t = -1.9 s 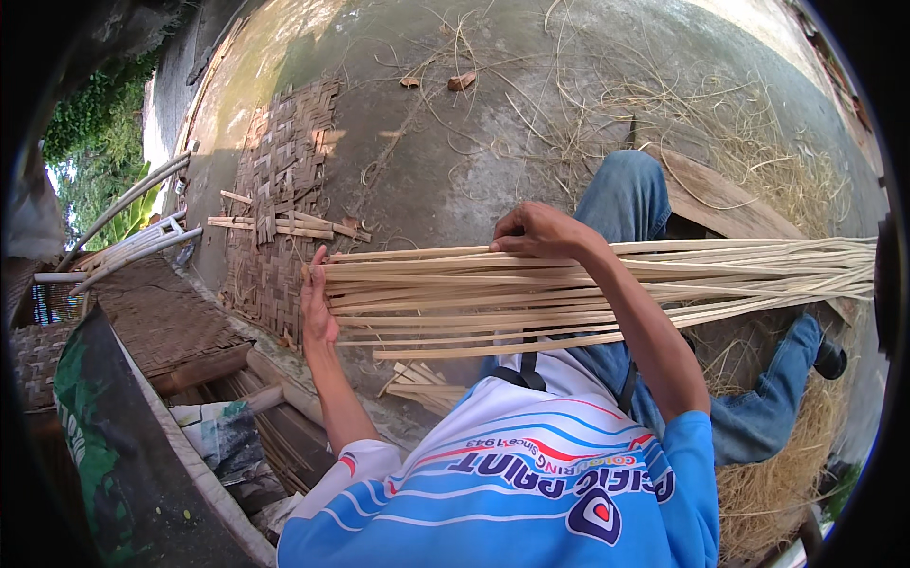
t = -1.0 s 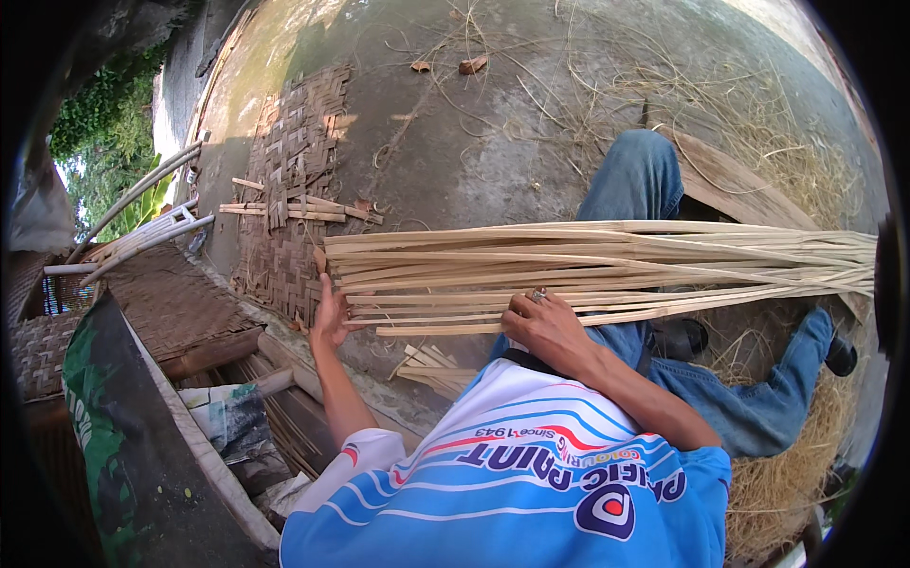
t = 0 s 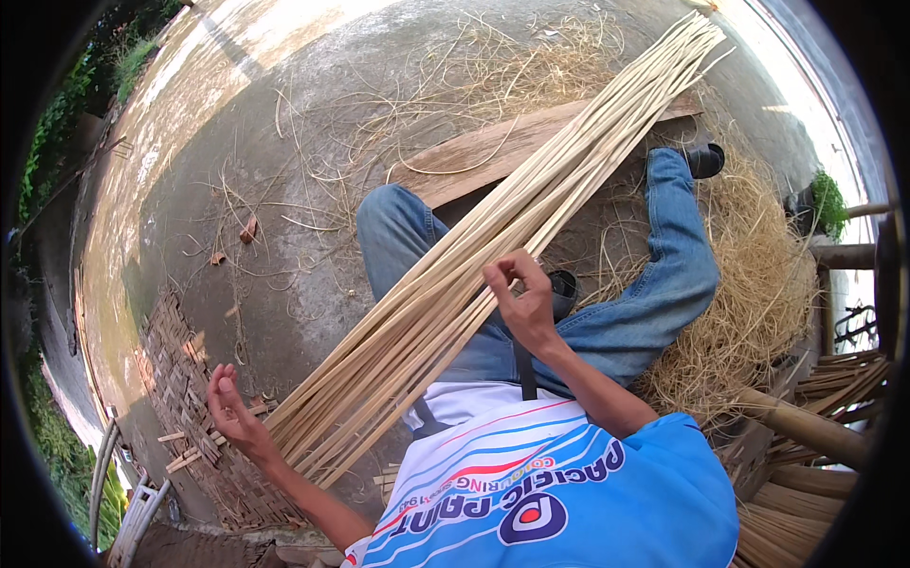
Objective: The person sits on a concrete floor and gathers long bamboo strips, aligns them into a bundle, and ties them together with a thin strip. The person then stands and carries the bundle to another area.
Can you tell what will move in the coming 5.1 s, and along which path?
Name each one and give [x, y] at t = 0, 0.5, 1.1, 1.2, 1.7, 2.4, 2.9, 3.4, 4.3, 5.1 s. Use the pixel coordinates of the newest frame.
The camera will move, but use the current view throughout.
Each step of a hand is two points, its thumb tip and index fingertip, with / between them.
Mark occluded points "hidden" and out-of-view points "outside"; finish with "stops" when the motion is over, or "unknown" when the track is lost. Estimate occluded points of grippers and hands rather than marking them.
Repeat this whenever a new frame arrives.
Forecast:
bundle of long bamboo strips: [491, 248] [546, 186] [591, 160] [598, 163] [618, 173] [562, 214] [559, 223] [523, 273] [542, 245] [564, 228]
thin pale bamboo strip: [469, 166] [469, 166] [469, 166] [469, 166] [469, 166] [469, 166] [469, 166] [490, 160] [732, 307] [658, 220]
left hand: [230, 382]/[226, 365] [502, 233]/[479, 230] [520, 256]/[514, 239] [523, 260]/[522, 243] [537, 277]/[529, 266] [508, 303]/[504, 300] [518, 311]/[510, 312] [529, 309]/[524, 312] [515, 302]/[508, 306] [509, 294]/[510, 301]
right hand: [495, 276]/[498, 278] [536, 181]/[520, 197] [536, 179]/[548, 182] [537, 189]/[551, 192] [617, 153]/[591, 150] [567, 179]/[559, 185] [597, 178]/[615, 179] [465, 177]/[468, 172] [763, 293]/[759, 288] [648, 215]/[637, 218]

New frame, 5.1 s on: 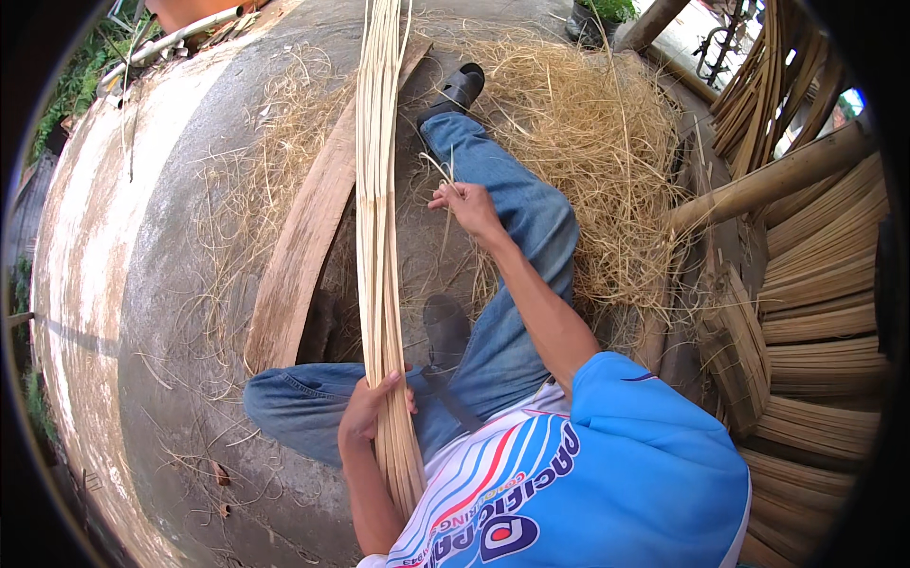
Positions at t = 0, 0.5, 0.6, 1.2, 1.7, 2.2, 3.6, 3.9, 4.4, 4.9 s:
bundle of long bamboo strips: [380, 284] [377, 279] [375, 280] [375, 284] [378, 280] [376, 271] [375, 252] [371, 294] stops
thin pale bamboo strip: [448, 185] [528, 33] [562, 37] [451, 160] [473, 173] [549, 89] [311, 318] [374, 353] [363, 262] [342, 346]
left hand: [396, 373]/[407, 370] [398, 374]/[407, 370] [397, 374]/[406, 371] [397, 374]/[408, 370] [398, 376]/[407, 372] [395, 379]/[402, 374] [392, 377]/[398, 370] [334, 368]/[357, 352] [323, 344]/[322, 336] [327, 342]/[332, 331]
right hand: [439, 189]/[435, 198] [520, 15]/[519, 35] outside/[543, 7] [443, 162]/[434, 180] [477, 164]/[459, 174] [548, 81]/[540, 83] [324, 325]/[326, 317] [392, 357]/[388, 354] [375, 276]/[372, 276] [365, 349]/[359, 343]

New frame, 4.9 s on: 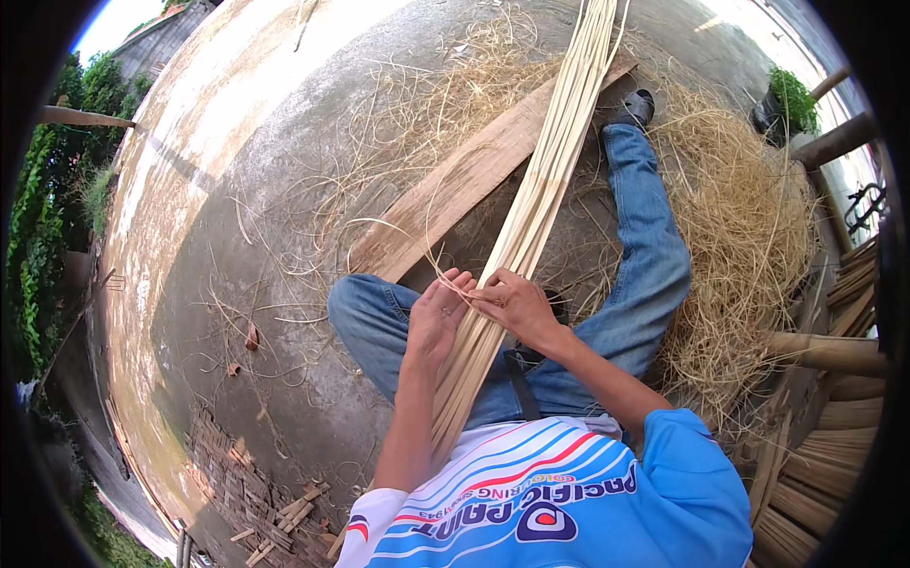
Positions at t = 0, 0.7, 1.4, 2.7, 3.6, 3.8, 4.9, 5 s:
bundle of long bamboo strips: [516, 256] [516, 256] [515, 254] [497, 179] [496, 242] stops
thin pale bamboo strip: [458, 290] [456, 299] [641, 228] [432, 160] [599, 152] [631, 140] [573, 222] hidden
thin bamboo tying strip: hidden hidden hidden [385, 176] [459, 155] [487, 140] [270, 144] [281, 187]
left hand: [446, 279]/[454, 272] [452, 279]/[460, 273] [487, 292]/[468, 279] [514, 339]/[517, 346] [374, 216]/[339, 209] [381, 213]/[358, 200] [100, 193]/[92, 183] [104, 198]/[96, 187]
right hand: [477, 304]/[474, 296] [590, 183]/[612, 178] [675, 167]/[651, 161] [382, 168]/[390, 174] [613, 162]/[610, 172] [669, 178]/[661, 186] [439, 209]/[433, 216] [449, 191]/[445, 197]

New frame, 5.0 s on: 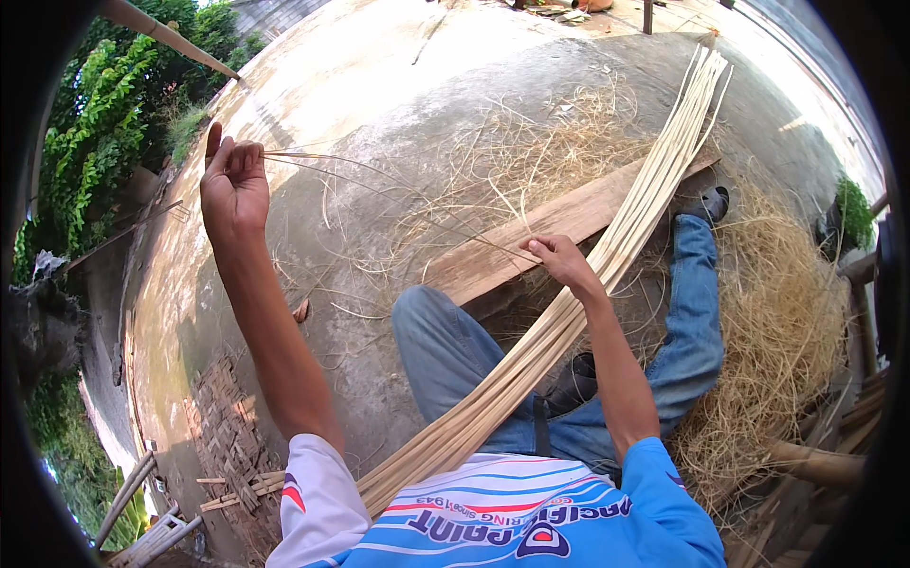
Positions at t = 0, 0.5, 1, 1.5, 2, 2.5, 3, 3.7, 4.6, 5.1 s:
bundle of long bamboo strips: [562, 324] [562, 324] [562, 324] [576, 320] [578, 324] [565, 330] [551, 337] [564, 311] [560, 327] [552, 342]
thin bamboo tying strip: [391, 192] [379, 208] [707, 120] [632, 326] [553, 359] [553, 369] [562, 375] [529, 358] [545, 347] [533, 342]
left hand: [225, 138]/[218, 124] [226, 152]/[220, 137] [375, 229]/[368, 221] [537, 365]/[537, 376] [549, 373]/[542, 372] [545, 374]/[540, 368] [544, 381]/[538, 376] [547, 383]/[539, 358] [542, 360]/[535, 358] [542, 360]/[532, 361]
right hand: [531, 241]/[525, 245] [440, 239]/[425, 247] [710, 148]/[692, 148] [636, 313]/[627, 309] [519, 350]/[518, 349] [541, 379]/[536, 372] [577, 385]/[585, 384] [528, 348]/[531, 341] [572, 354]/[572, 346] [541, 316]/[550, 319]

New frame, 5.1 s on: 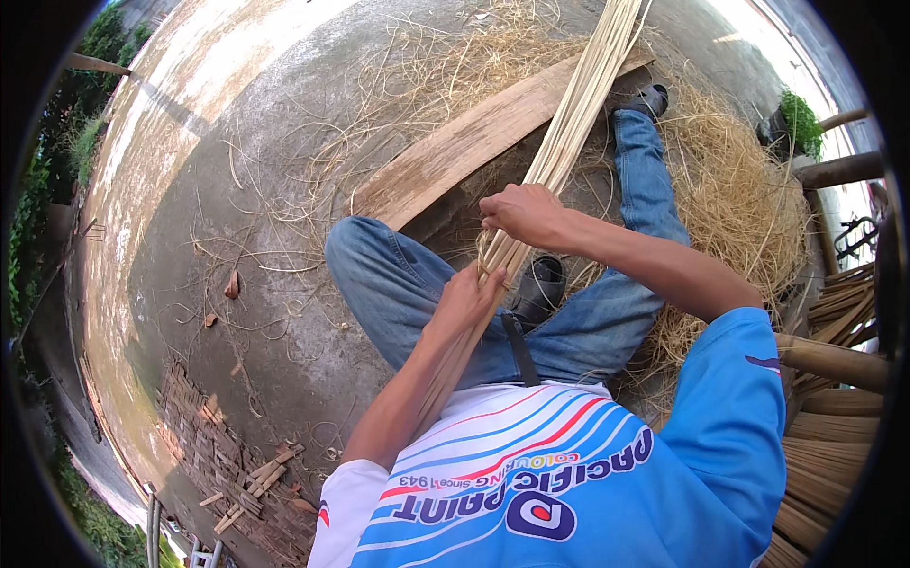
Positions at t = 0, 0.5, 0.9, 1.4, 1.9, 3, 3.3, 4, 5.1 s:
bundle of long bamboo strips: [509, 248] [527, 213] [514, 236] [508, 246] [520, 230] [518, 219] [513, 227] stops
thin bamboo tying strip: [486, 253] [478, 262] [491, 277] [494, 265] [476, 292] [506, 250] [520, 244] [515, 240] [511, 248]
left hand: [500, 271]/[488, 275] [498, 276]/[485, 275] [500, 275]/[489, 274] [506, 294]/[491, 292] [500, 306]/[490, 310] [502, 260]/[502, 236] [497, 243]/[496, 234] [512, 248]/[504, 233] [515, 258]/[507, 241]
right hand: [491, 222]/[502, 224] [470, 244]/[481, 242] [515, 287]/[522, 286] [530, 247]/[532, 245] [457, 298]/[468, 293] [512, 246]/[515, 245] [540, 255]/[542, 253] [521, 238]/[512, 244] [517, 251]/[512, 252]

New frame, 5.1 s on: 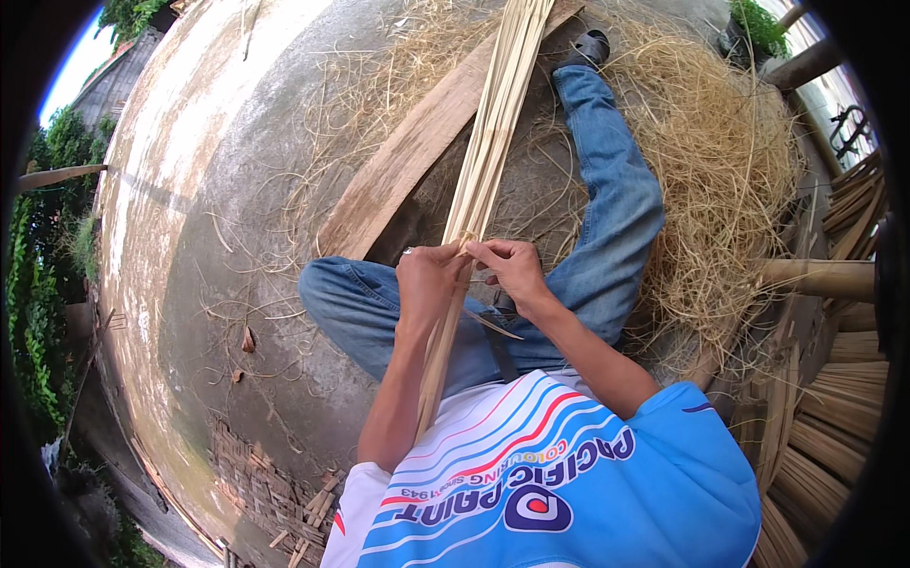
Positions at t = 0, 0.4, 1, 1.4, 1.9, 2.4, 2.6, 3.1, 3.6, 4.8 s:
bundle of long bamboo strips: [468, 220] [468, 220] [468, 220] [468, 220] [468, 220] [465, 240] [465, 238] [467, 224] [470, 224] [472, 238]
thin bamboo tying strip: [465, 247] [469, 250] [467, 255] [463, 274] [448, 275] [448, 273] [448, 272] [445, 264] [453, 265] [458, 276]
left hand: [469, 257]/[459, 241] [468, 263]/[461, 246] [466, 264]/[468, 252] [458, 273]/[465, 265] [429, 283]/[398, 243] [452, 299]/[434, 265] [447, 297]/[431, 264] [448, 298]/[428, 261] [452, 300]/[432, 263] [455, 300]/[439, 270]
right hand: [470, 249]/[470, 249] [486, 260]/[474, 238] [475, 263]/[479, 261] [473, 282]/[477, 272] [460, 284]/[475, 270] [460, 286]/[470, 271] [462, 276]/[469, 265] [456, 267]/[456, 249] [459, 272]/[459, 257] [465, 270]/[475, 264]

